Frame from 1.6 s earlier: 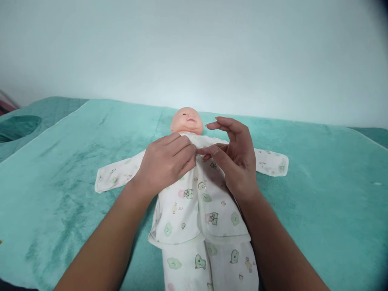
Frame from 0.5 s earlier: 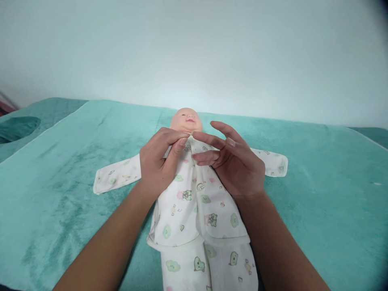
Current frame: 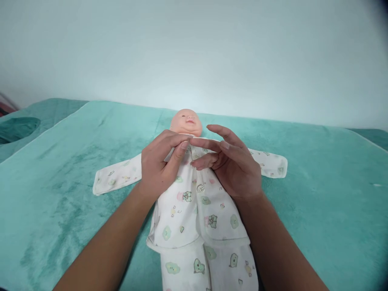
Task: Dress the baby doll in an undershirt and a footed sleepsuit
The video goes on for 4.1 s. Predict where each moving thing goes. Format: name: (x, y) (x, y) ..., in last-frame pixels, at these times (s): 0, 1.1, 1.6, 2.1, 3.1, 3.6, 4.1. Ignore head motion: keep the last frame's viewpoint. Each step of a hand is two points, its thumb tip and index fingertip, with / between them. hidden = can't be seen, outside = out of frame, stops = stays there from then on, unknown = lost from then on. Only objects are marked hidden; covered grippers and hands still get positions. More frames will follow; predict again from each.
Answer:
printed button-up baby shirt: (196, 196) (192, 187) (192, 187) (192, 187) (192, 187) (191, 188) (192, 195)
left hand: (185, 144)/(193, 145) outside/(16, 214) unknown
right hand: (220, 141)/(209, 127) (269, 182)/(267, 169) unknown

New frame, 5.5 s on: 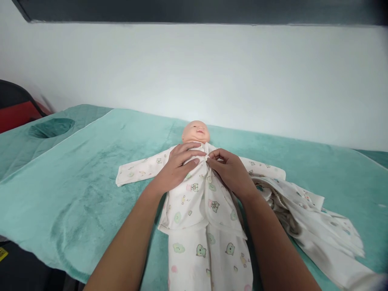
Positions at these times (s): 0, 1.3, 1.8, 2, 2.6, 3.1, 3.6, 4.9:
printed button-up baby shirt: (202, 191) (202, 191) (201, 191) (202, 191) (201, 191) (201, 191) (199, 196) (195, 199)
left hand: (199, 159)/(208, 156) (197, 163)/(207, 159) (197, 164)/(203, 161) (197, 164)/(204, 159) (202, 168)/(207, 168) (203, 167)/(208, 167) (204, 175)/(205, 178) (205, 178)/(201, 185)
right hand: (209, 160)/(210, 163) (207, 159)/(208, 161) (207, 157)/(209, 160) (208, 157)/(211, 160) (214, 151)/(221, 163) (215, 150)/(223, 164) (200, 184)/(222, 195) (206, 191)/(218, 199)

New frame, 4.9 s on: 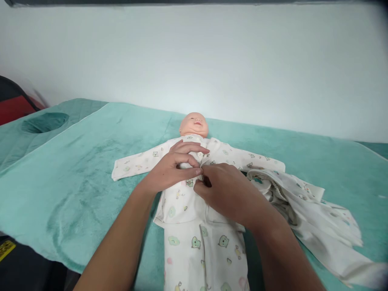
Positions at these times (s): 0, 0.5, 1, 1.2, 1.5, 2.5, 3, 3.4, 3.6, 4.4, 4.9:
printed button-up baby shirt: (193, 192) (197, 189) (198, 189) (198, 189) (198, 187) stops
left hand: (203, 170)/(198, 177) (204, 171)/(202, 174) (201, 170)/(197, 175) (200, 166)/(196, 173) (201, 165)/(197, 173) (197, 158)/(199, 168) (201, 165)/(201, 171) (202, 166)/(199, 169) (201, 164)/(201, 167) (202, 164)/(205, 152) (199, 161)/(204, 154)
right hand: (204, 184)/(215, 191) (210, 185)/(224, 189) (209, 180)/(219, 188) (208, 178)/(215, 187) (205, 174)/(206, 182) (204, 165)/(200, 173) (204, 164)/(202, 174) (204, 165)/(202, 174) (203, 164)/(201, 173) (202, 167)/(203, 173) (203, 166)/(205, 173)

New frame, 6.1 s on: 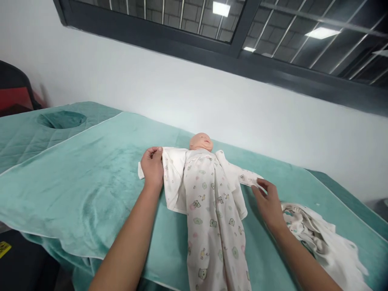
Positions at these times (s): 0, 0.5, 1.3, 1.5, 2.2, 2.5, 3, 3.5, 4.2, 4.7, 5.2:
printed button-up baby shirt: (176, 175) (181, 183) (176, 179) (176, 177) (178, 176) (237, 185) (178, 178) (176, 178) (177, 184) stops
left hand: (163, 149)/(163, 150) (179, 161)/(181, 150) (154, 168)/(162, 159) (153, 170)/(160, 159) (154, 170)/(160, 163) (187, 172)/(196, 162) (173, 157)/(177, 151) (173, 157)/(177, 152) (172, 156)/(173, 155) (171, 155)/(171, 159) (170, 155)/(170, 160)
right hand: (254, 184)/(257, 180) (225, 164)/(229, 168) (256, 185)/(258, 191) (251, 185)/(252, 190) (254, 185)/(251, 183) (252, 184)/(249, 180) (246, 177)/(246, 181) (245, 167)/(245, 167) (179, 160)/(176, 159) (179, 164)/(177, 163) (177, 164)/(174, 163)

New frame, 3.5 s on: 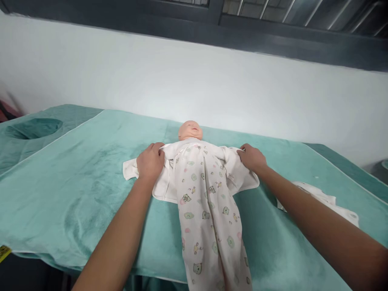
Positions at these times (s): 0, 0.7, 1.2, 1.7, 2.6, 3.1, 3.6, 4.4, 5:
baby doll: (191, 131) (191, 131) (190, 130) (190, 131) (209, 130) (204, 129) (201, 132) (198, 131) (197, 130)
printed button-up baby shirt: (168, 173) (166, 178) (165, 179) (165, 180) (171, 176) (170, 176) (173, 177) (234, 170) (235, 172)
left hand: (160, 151)/(164, 145) (159, 150)/(160, 149) (158, 149)/(159, 153) (156, 150)/(158, 155) (162, 155)/(156, 140) (154, 158)/(154, 149) (152, 161)/(150, 149) (218, 159)/(215, 149) (217, 159)/(217, 154)
right hand: (240, 150)/(240, 150) (167, 153)/(164, 152) (168, 157)/(166, 157) (165, 158)/(163, 157) (176, 147)/(173, 141) (187, 145)/(183, 138) (224, 156)/(222, 147) (236, 157)/(228, 145) (235, 153)/(229, 147)

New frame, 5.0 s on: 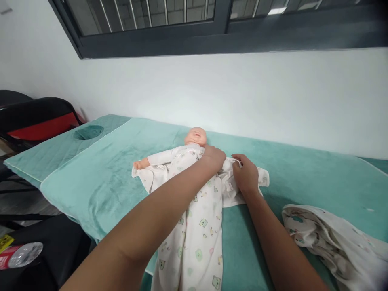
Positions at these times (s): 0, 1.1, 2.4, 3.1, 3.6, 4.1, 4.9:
baby doll: (196, 137) (189, 138) (191, 163) stops
printed baby pants: (194, 233) (194, 233) (188, 228) (187, 236) (186, 246) (186, 252) (185, 273)
left hand: (216, 167)/(218, 162) (215, 161)/(215, 156) (182, 166)/(175, 169) (174, 172)/(170, 179) (169, 203)/(165, 199) (164, 200)/(159, 203) (162, 267)/(163, 247)
right hand: (236, 163)/(231, 156) (253, 164)/(257, 159) (200, 166)/(209, 171) (202, 176)/(214, 182) (203, 202)/(207, 196) (204, 205)/(208, 206) (200, 260)/(204, 248)

